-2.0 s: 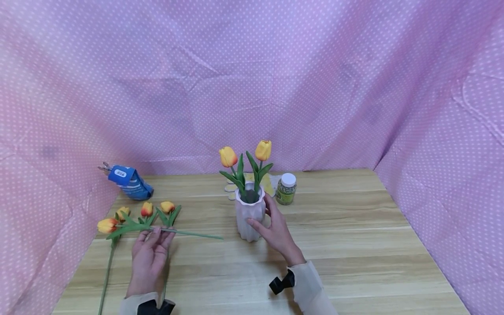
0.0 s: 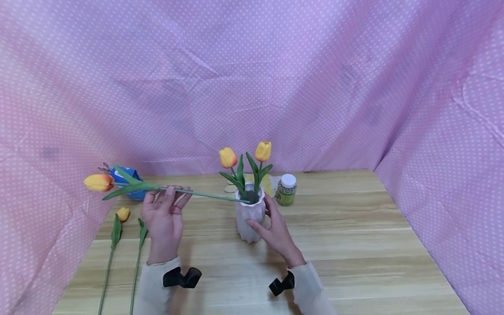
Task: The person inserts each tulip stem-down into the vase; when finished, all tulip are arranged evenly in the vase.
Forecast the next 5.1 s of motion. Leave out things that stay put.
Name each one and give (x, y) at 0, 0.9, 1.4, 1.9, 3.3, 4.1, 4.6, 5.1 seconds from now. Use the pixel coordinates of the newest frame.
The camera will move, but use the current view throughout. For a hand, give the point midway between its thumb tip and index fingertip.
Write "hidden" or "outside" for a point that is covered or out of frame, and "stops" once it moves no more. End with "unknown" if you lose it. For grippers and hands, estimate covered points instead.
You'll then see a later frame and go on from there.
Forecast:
yellow-orange artificial tulip: (150, 186) (176, 186) (196, 188) (206, 188) (215, 188) (235, 191) stops
left hand: (165, 189) (199, 187) (216, 191) (223, 195) (178, 194) (215, 196) (211, 197) (166, 197)

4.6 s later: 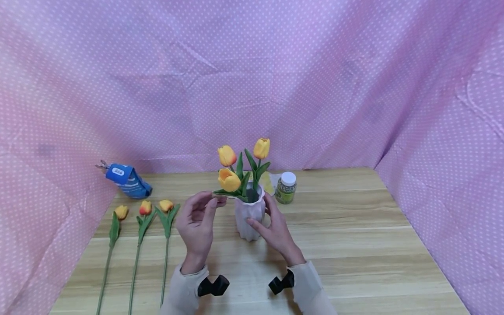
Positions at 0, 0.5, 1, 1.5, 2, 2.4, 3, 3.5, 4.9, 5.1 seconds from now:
yellow-orange artificial tulip: (168, 229) (168, 229) (168, 229) (168, 229) (168, 229) (168, 229) (166, 230) (163, 231) (147, 226) (144, 226)
left hand: (210, 197) (164, 197) (138, 202) (146, 218) (158, 230) (161, 235) (164, 248) (162, 249) (154, 232) (153, 229)

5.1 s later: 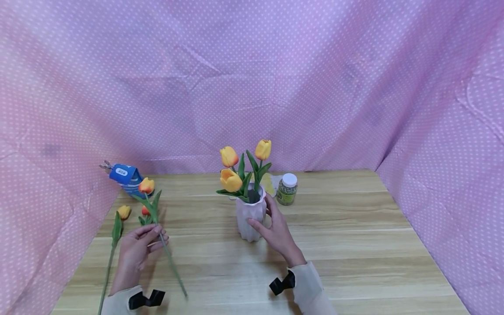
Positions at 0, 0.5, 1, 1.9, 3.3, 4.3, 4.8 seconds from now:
yellow-orange artificial tulip: (154, 215) (145, 212) (138, 209) (131, 200) (137, 191) (154, 181) (161, 180)
left hand: (156, 228) (149, 224) (144, 220) (141, 209) (153, 195) (168, 183) (180, 183)

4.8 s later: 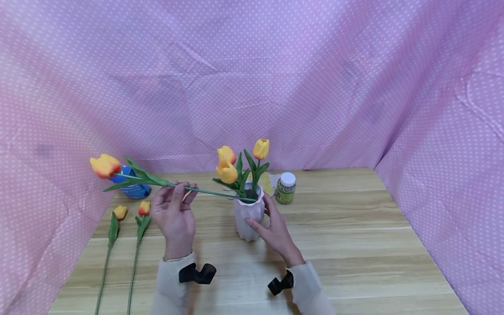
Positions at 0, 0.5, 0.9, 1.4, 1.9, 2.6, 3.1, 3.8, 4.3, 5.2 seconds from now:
yellow-orange artificial tulip: (156, 181) (159, 184) (176, 187) (188, 186) (198, 187) (196, 185) (196, 186) (228, 196) (245, 197) (252, 194)
left hand: (176, 184) (184, 186) (199, 191) (209, 191) (220, 193) (165, 191) (156, 196) (207, 204) (228, 204) (237, 206)

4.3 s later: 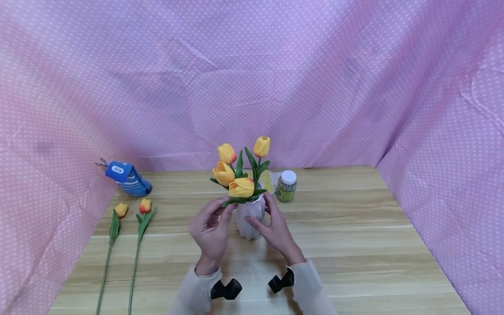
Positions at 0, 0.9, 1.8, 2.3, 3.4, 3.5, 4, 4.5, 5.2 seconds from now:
left hand: (229, 203) (237, 204) (157, 203) (116, 205) (132, 232) (133, 233) (135, 244) (138, 251) (137, 252)

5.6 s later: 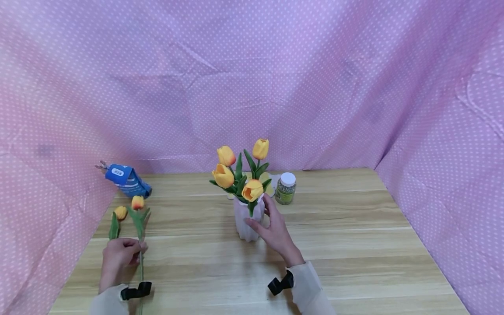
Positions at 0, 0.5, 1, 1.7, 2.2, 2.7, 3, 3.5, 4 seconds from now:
yellow-red artificial tulip: (140, 228) (134, 225) (127, 220) (108, 217) (93, 214) (95, 205) (103, 201) (115, 193) (133, 187)
left hand: (138, 249) (138, 241) (134, 232) (120, 223) (110, 218) (118, 208) (126, 203) (137, 196) (152, 189)

